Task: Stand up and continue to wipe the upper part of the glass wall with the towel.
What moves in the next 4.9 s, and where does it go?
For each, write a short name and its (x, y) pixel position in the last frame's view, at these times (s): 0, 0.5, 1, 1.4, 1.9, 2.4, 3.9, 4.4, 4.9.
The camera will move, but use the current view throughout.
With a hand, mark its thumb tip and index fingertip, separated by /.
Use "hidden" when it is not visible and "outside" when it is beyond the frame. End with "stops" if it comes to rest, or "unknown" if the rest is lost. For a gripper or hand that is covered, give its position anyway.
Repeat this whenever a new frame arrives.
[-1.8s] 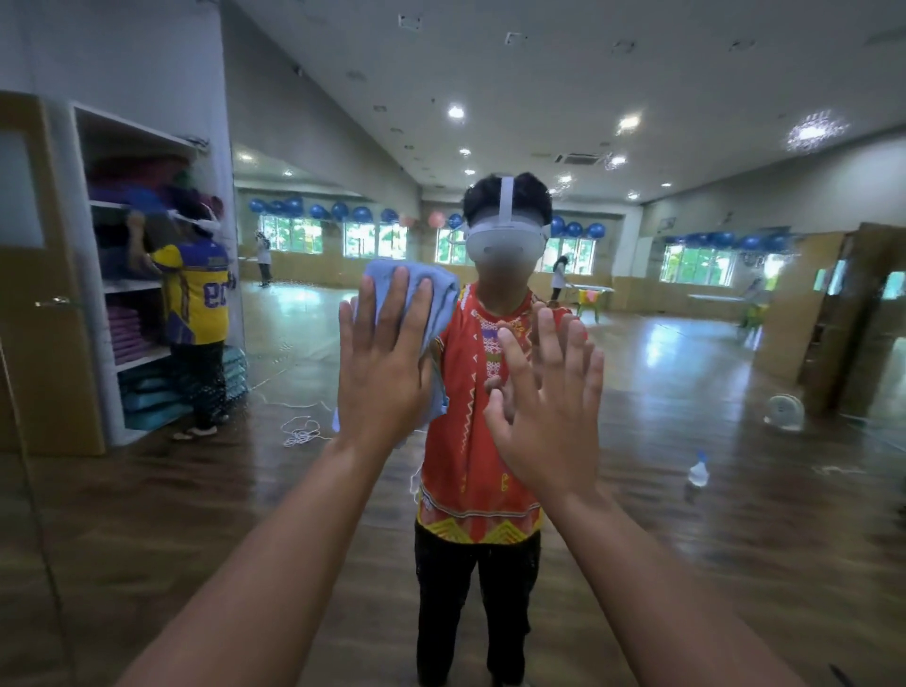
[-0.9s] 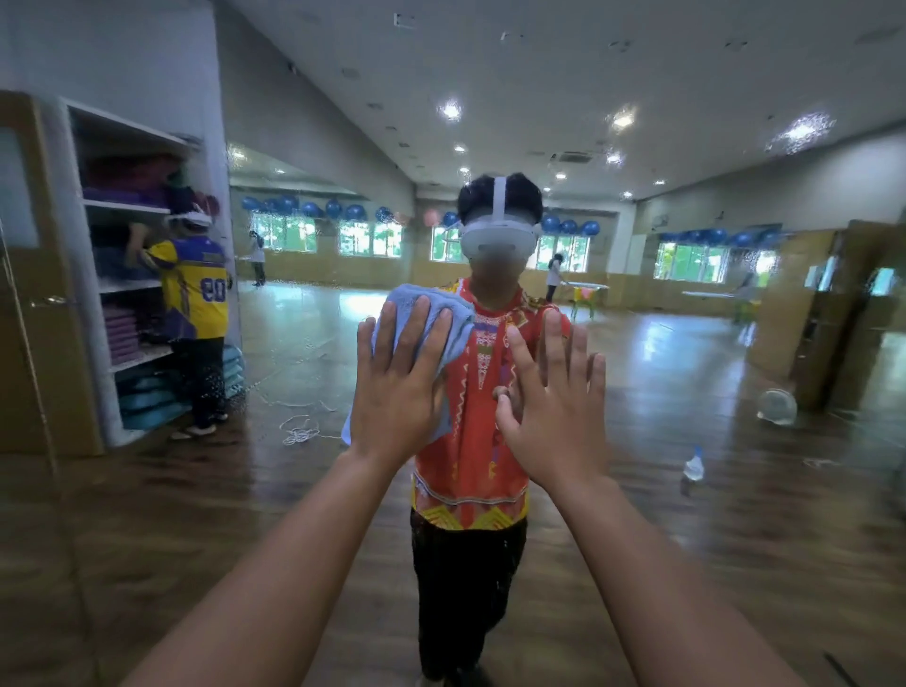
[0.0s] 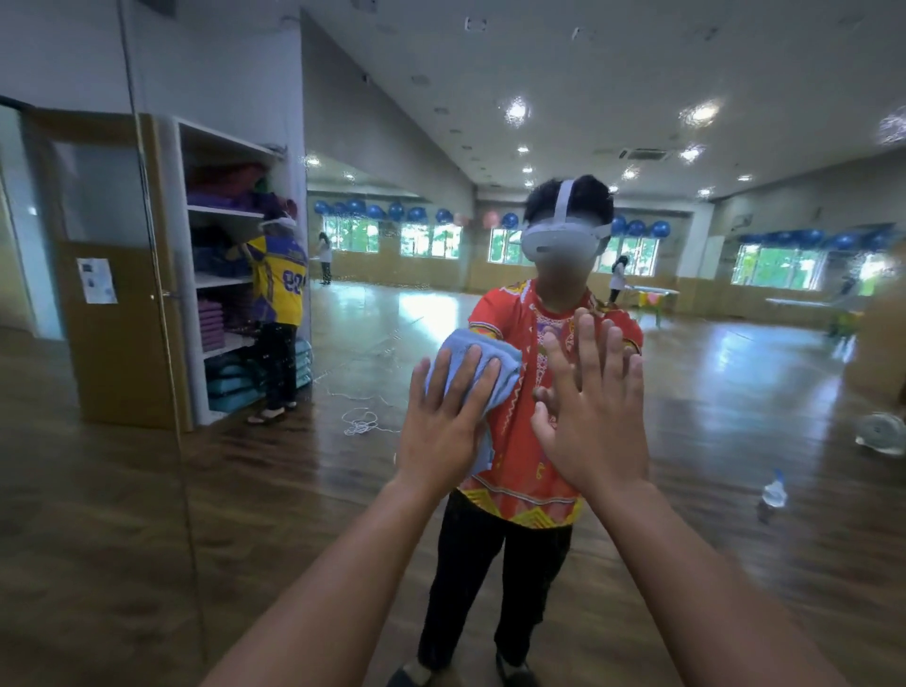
light blue towel: (470, 388) (342, 288) (398, 396) (339, 258) (391, 412) (352, 251) (255, 255) (261, 385) (311, 300)
left hand: (473, 405)/(486, 356) (359, 285)/(347, 228) (401, 413)/(419, 372) (347, 262)/(343, 203) (385, 423)/(411, 393) (356, 263)/(357, 202) (277, 265)/(257, 208) (274, 403)/(278, 359) (324, 323)/(319, 270)
right hand: (547, 402)/(560, 332) (469, 379)/(491, 323) (474, 377)/(491, 324) (476, 376)/(492, 323) (476, 376)/(492, 323) (475, 377)/(490, 325) (387, 367)/(393, 315) stops

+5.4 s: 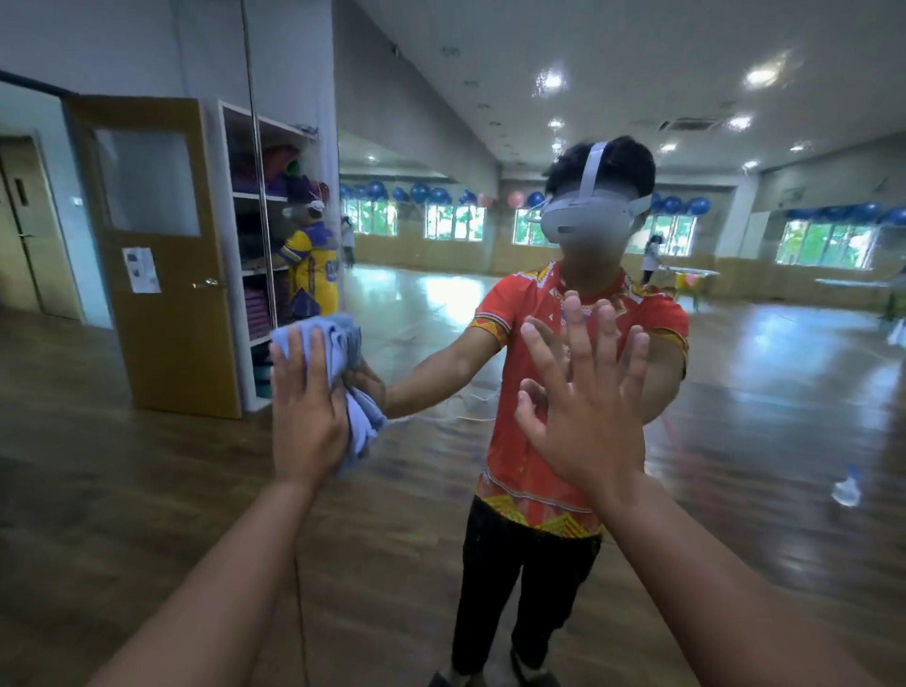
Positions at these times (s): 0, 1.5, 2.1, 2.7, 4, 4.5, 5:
light blue towel: (323, 375) (309, 376) (314, 481) (332, 600) (350, 619) (333, 458) (324, 569)
left hand: (335, 381)/(317, 328) (328, 403)/(311, 359) (331, 486)/(296, 468) (324, 591)/(294, 594) (333, 608)/(319, 612) (352, 470)/(319, 439) (325, 565)/(293, 549)
right hand: (533, 383)/(540, 317) (442, 400)/(443, 344) (473, 498)/(465, 437) (471, 501)/(465, 436) (471, 498)/(464, 437) (472, 506)/(464, 442) (471, 508)/(468, 446)

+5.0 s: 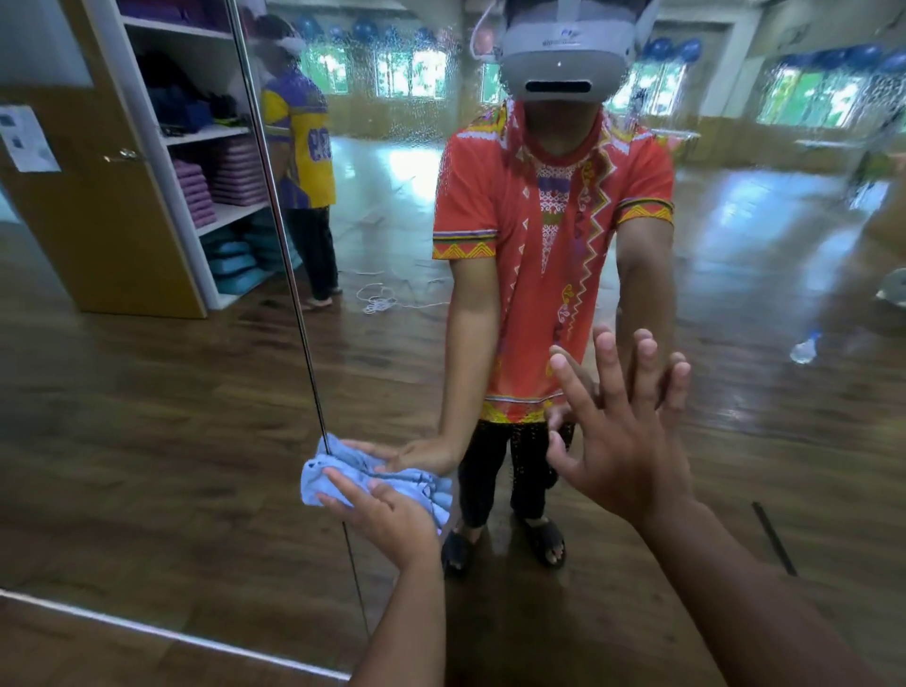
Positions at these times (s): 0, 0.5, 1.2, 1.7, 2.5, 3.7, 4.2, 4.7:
light blue towel: (372, 487) (397, 509) (487, 349) (486, 485) (551, 289) (504, 521) (617, 461) (688, 398)
left hand: (373, 484)/(332, 470) (386, 502)/(342, 512) (497, 344)/(435, 303) (498, 493)/(455, 484) (568, 303)/(523, 252) (492, 512)/(447, 508) (618, 454)/(560, 433) (715, 414)/(673, 379)
right hand: (558, 417)/(565, 347) (561, 419)/(565, 348) (685, 443)/(719, 363) (687, 439)/(714, 363) (688, 441)/(715, 365) (704, 452)/(730, 373) (839, 493)/(887, 417) (855, 519)/(904, 411)

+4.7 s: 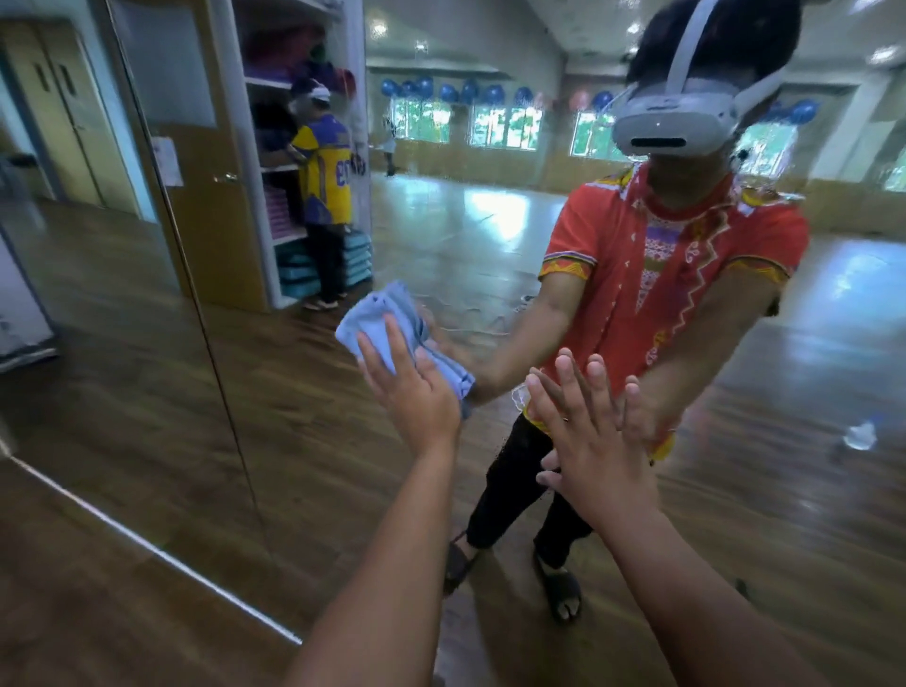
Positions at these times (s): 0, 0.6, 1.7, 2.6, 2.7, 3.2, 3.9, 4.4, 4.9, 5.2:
light blue towel: (398, 343) (416, 498) (397, 502) (528, 291) (505, 341) (487, 535) (462, 440) (459, 540) (499, 486) (578, 425)
left hand: (417, 358)/(390, 328) (399, 481)/(371, 484) (380, 489)/(355, 494) (565, 304)/(530, 260) (537, 351)/(501, 315) (475, 518)/(444, 517) (477, 440)/(437, 422) (447, 533)/(416, 535) (492, 476)/(446, 471) (589, 414)/(528, 389)
right hand: (553, 478)/(544, 372) (554, 474)/(544, 375) (551, 471)/(543, 374) (667, 511)/(678, 391) (664, 509)/(674, 389) (654, 500)/(672, 389) (654, 499)/(673, 387) (652, 498)/(672, 388) (660, 501)/(674, 394) (752, 538)/(786, 425)

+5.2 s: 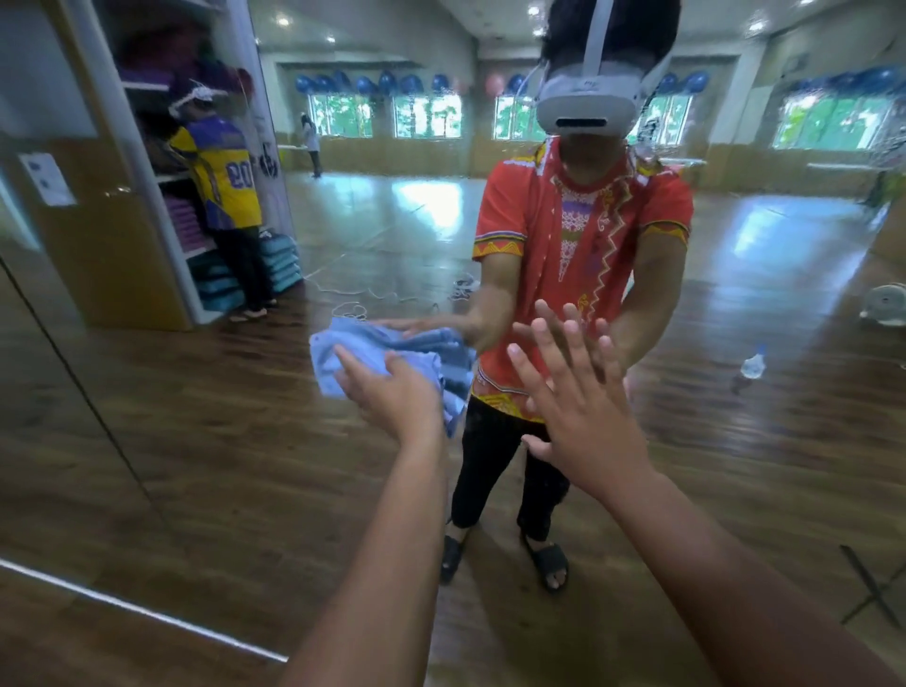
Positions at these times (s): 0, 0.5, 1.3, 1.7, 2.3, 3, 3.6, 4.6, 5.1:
light blue towel: (388, 368) (429, 348) (393, 388) (384, 493) (423, 486) (539, 321) (487, 450) (488, 523) (517, 517)
left hand: (392, 356)/(341, 343) (460, 357)/(417, 325) (388, 373)/(343, 375) (382, 473)/(370, 464) (413, 480)/(383, 485) (560, 326)/(508, 281) (506, 457)/(465, 451) (486, 522)/(451, 522) (499, 507)/(465, 508)
right hand: (540, 439)/(532, 338) (574, 450)/(576, 340) (566, 444)/(574, 341) (568, 446)/(574, 345) (569, 442)/(575, 340) (715, 473)/(718, 357) (698, 474)/(712, 353) (692, 465)/(712, 357) (692, 466)/(710, 355)

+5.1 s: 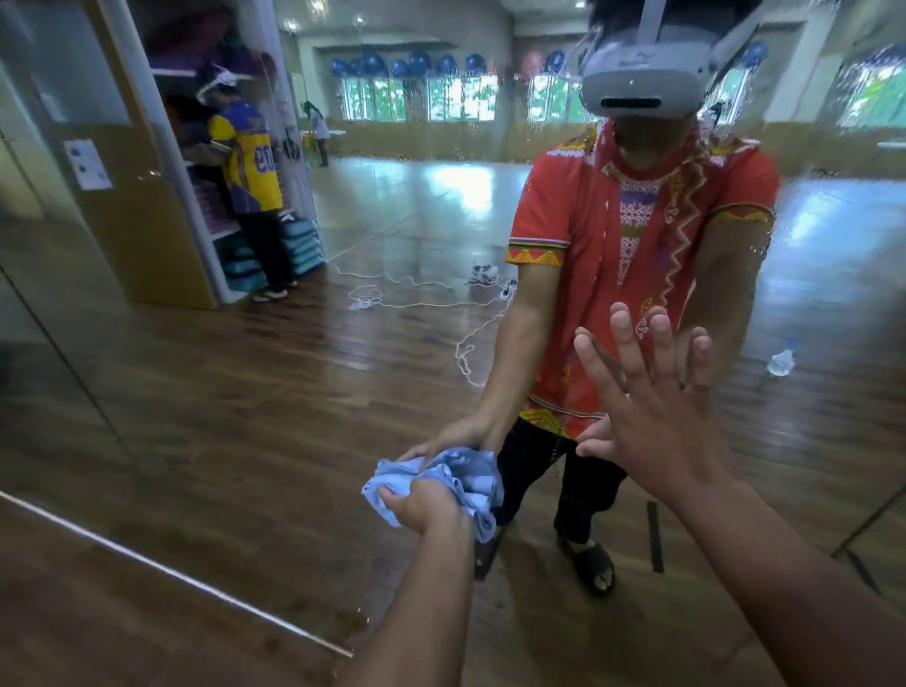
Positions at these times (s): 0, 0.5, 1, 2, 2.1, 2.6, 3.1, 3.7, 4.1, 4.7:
light blue towel: (432, 490) (475, 380) (578, 336) (505, 356) (499, 366) (510, 554) (521, 474) (803, 289) (785, 453) (876, 387)
left hand: (411, 479)/(384, 479) (480, 358)/(430, 338) (614, 343)/(579, 299) (523, 367)/(473, 335) (525, 385)/(478, 351) (492, 544)/(461, 549) (527, 462)/(473, 446) (815, 337)/(902, 255) (809, 498)/(884, 499) (890, 397)/outside
right hand: (586, 447)/(591, 330) (627, 445)/(638, 347) (721, 484)/(757, 349) (710, 469)/(761, 348) (709, 469)/(760, 349) (706, 470)/(755, 351) (711, 471)/(756, 352) (884, 516)/outside outside (905, 532)/outside

